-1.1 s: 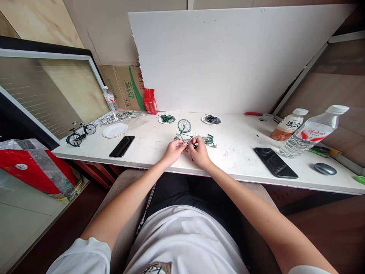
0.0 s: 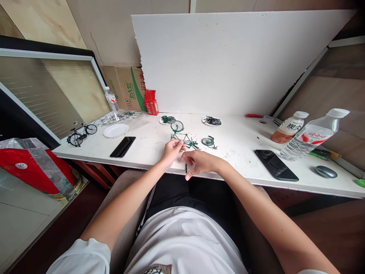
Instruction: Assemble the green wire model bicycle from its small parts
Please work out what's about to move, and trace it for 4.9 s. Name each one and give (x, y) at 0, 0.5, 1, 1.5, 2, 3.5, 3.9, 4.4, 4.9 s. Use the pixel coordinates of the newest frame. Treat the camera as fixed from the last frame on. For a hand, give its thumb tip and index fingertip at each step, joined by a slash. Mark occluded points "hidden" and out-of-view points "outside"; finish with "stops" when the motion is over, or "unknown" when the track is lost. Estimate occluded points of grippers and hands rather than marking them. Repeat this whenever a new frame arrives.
small black screwdriver: (186, 167) (191, 155) (196, 144) (195, 144) (195, 145) (196, 145) (195, 146) (191, 146) (192, 145)
right hand: (186, 178)/(183, 162) (180, 157)/(183, 157) (192, 140)/(191, 141) (191, 142)/(189, 142) (191, 142)/(189, 143) (189, 144)/(191, 146) (190, 143)/(195, 152) (190, 145)/(192, 146) (189, 145)/(193, 147)

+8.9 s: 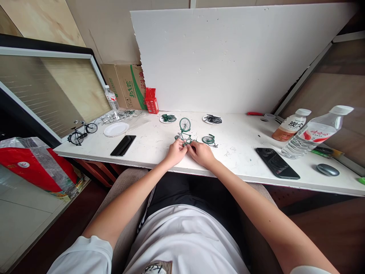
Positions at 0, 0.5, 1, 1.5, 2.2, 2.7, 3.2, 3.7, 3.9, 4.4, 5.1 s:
right hand: (188, 146)/(191, 151) (188, 146)/(191, 151) (188, 147)/(191, 151) (190, 145)/(192, 150) (188, 145)/(190, 148) (190, 146)/(190, 145) (189, 145)/(189, 146) (192, 148)/(190, 142) (193, 147)/(191, 144) (191, 147)/(189, 148) (188, 144)/(188, 141)

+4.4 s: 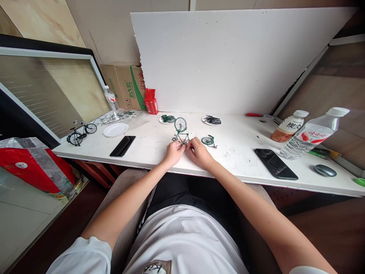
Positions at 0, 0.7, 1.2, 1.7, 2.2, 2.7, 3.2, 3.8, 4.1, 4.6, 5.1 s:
right hand: (190, 148)/(189, 149) (187, 145)/(187, 142) (189, 145)/(191, 145) (188, 145)/(191, 146) (189, 144)/(192, 147) (188, 146)/(190, 146) (188, 145)/(192, 148) (190, 146)/(192, 147) (188, 145)/(190, 147) (187, 146)/(189, 149) (187, 146)/(190, 152)

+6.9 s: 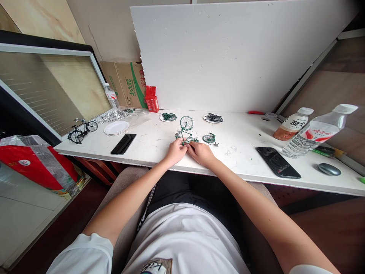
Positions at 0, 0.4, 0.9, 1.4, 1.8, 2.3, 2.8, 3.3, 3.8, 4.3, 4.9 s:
right hand: (188, 146)/(190, 150) (188, 145)/(190, 150) (190, 142)/(193, 146) (190, 142)/(192, 143) (190, 143)/(191, 144) stops

